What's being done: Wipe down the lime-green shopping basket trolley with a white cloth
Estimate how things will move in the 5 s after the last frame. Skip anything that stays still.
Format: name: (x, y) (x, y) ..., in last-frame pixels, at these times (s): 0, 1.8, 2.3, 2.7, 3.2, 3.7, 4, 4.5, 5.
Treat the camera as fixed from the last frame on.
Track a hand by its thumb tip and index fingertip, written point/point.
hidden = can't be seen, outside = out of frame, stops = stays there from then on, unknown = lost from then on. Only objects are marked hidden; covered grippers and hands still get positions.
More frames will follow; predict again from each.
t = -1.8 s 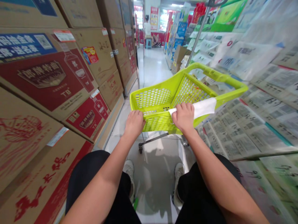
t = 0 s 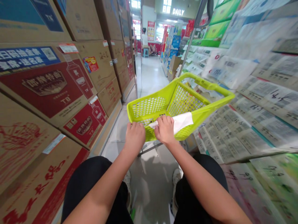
lime-green shopping trolley: (171, 107) (151, 105) stops
white cloth: (178, 122) (179, 117) (179, 116) (179, 116) (179, 115) (180, 117) (179, 119) (177, 126) (179, 126)
right hand: (154, 127)/(156, 123) (171, 126)/(171, 120) (182, 129)/(180, 125) (181, 129)/(181, 129) (181, 130)/(182, 128) (173, 132)/(172, 132) (169, 133)/(171, 124) (166, 137)/(169, 134) (160, 139)/(160, 137)

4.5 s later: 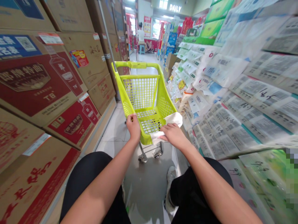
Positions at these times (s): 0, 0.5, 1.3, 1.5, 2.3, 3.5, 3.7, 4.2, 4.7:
lime-green shopping trolley: (144, 103) (144, 103) (145, 102) (144, 102) (139, 106) (140, 107) (141, 106) (145, 106) (141, 107)
white cloth: (170, 124) (172, 124) (176, 123) (178, 122) (181, 116) (186, 119) (183, 119) (158, 117) (189, 118)
left hand: (134, 114)/(137, 117) (135, 115)/(138, 117) (143, 116)/(140, 119) (146, 120)/(144, 121) (99, 100)/(106, 101) (116, 104)/(115, 105) (121, 108)/(121, 105) (131, 110)/(130, 108) (122, 109)/(122, 107)
right hand: (159, 136)/(162, 132) (153, 138)/(152, 136) (155, 139)/(158, 138) (161, 140)/(164, 140) (189, 131)/(186, 129) (173, 117)/(176, 121) (165, 115)/(167, 119) (149, 113)/(149, 115) (182, 113)/(182, 117)

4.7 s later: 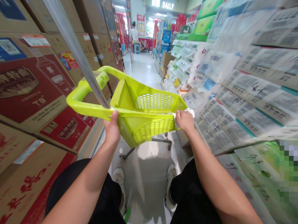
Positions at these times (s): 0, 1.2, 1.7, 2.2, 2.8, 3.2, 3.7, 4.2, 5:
white cloth: (184, 116) (175, 116) (154, 114) (162, 114) (154, 113) (162, 116) (165, 117) (156, 116) (152, 117)
left hand: (115, 111)/(116, 108) (115, 108)/(116, 106) (122, 104)/(122, 103) (122, 104)/(122, 102) (116, 104)/(117, 104) (117, 104)/(118, 105) (122, 105)/(122, 105) (126, 105)/(125, 105) (120, 107)/(121, 107)
right hand: (178, 111)/(178, 115) (164, 111)/(166, 114) (153, 108)/(153, 104) (163, 109)/(166, 112) (157, 110)/(162, 112) (160, 120)/(163, 108) (171, 121)/(165, 112) (165, 114)/(167, 104) (160, 109)/(162, 114)

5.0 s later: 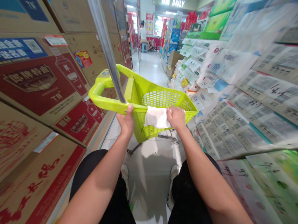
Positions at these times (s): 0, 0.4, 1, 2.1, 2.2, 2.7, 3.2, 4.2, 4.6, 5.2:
white cloth: (159, 117) (178, 121) (147, 118) (154, 117) (155, 118) (175, 118) (155, 118) (159, 118) (156, 117) (165, 117)
left hand: (130, 105)/(130, 105) (125, 106)/(126, 106) (135, 108)/(134, 108) (138, 108)/(137, 108) (135, 107)/(135, 107) (124, 106)/(125, 107) (144, 110)/(141, 110) unknown
right hand: (168, 109)/(169, 114) (188, 112)/(186, 116) (150, 112)/(152, 112) (151, 110)/(153, 112) (153, 110)/(157, 113) (175, 110)/(174, 113) (156, 110)/(155, 113) (162, 112)/(162, 109) (154, 114)/(154, 108) (165, 111)/(163, 110)

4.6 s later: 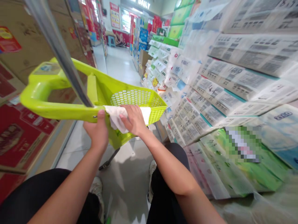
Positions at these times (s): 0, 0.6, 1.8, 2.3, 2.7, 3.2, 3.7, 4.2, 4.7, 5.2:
white cloth: (124, 117) (135, 116) (140, 117) (147, 116) (133, 117) (154, 115) (133, 118) (154, 114) (133, 117) (152, 114)
left hand: (102, 110)/(99, 110) (102, 111)/(101, 109) (96, 108)/(95, 108) (93, 108)/(94, 108) (99, 111)/(100, 112) (92, 108)/(95, 107) (100, 113)/(101, 112) (90, 109)/(94, 108) (99, 112)/(102, 111) (86, 110)/(90, 109)
right hand: (121, 114)/(122, 108) (134, 110)/(132, 109) (130, 111)/(132, 110) (131, 112)/(134, 112) (116, 113)/(118, 112) (144, 112)/(148, 112) (116, 115)/(123, 116) (150, 109)/(151, 111) (111, 117)/(115, 113) (144, 110)/(147, 113)

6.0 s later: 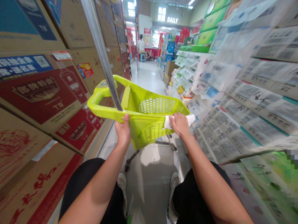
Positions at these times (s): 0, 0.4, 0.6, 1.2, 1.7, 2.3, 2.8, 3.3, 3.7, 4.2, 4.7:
white cloth: (177, 121) (162, 122) (156, 121) (167, 121) (162, 122) (154, 121) (177, 120) (160, 122) (179, 120) (158, 122) (173, 121)
left hand: (126, 114)/(128, 113) (135, 116)/(134, 114) (134, 115)/(134, 115) (131, 115)/(132, 113) (125, 114)/(128, 112) (132, 114)/(134, 114) (127, 114)/(129, 112) stops
right hand: (170, 117)/(171, 119) (146, 119)/(149, 117) (141, 120)/(142, 115) (154, 120)/(155, 114) (152, 122)/(154, 113) (141, 123)/(143, 110) (163, 118)/(166, 113) (151, 119)/(152, 112) (168, 117)/(168, 114) (150, 121)/(151, 112) (161, 121)/(162, 114)

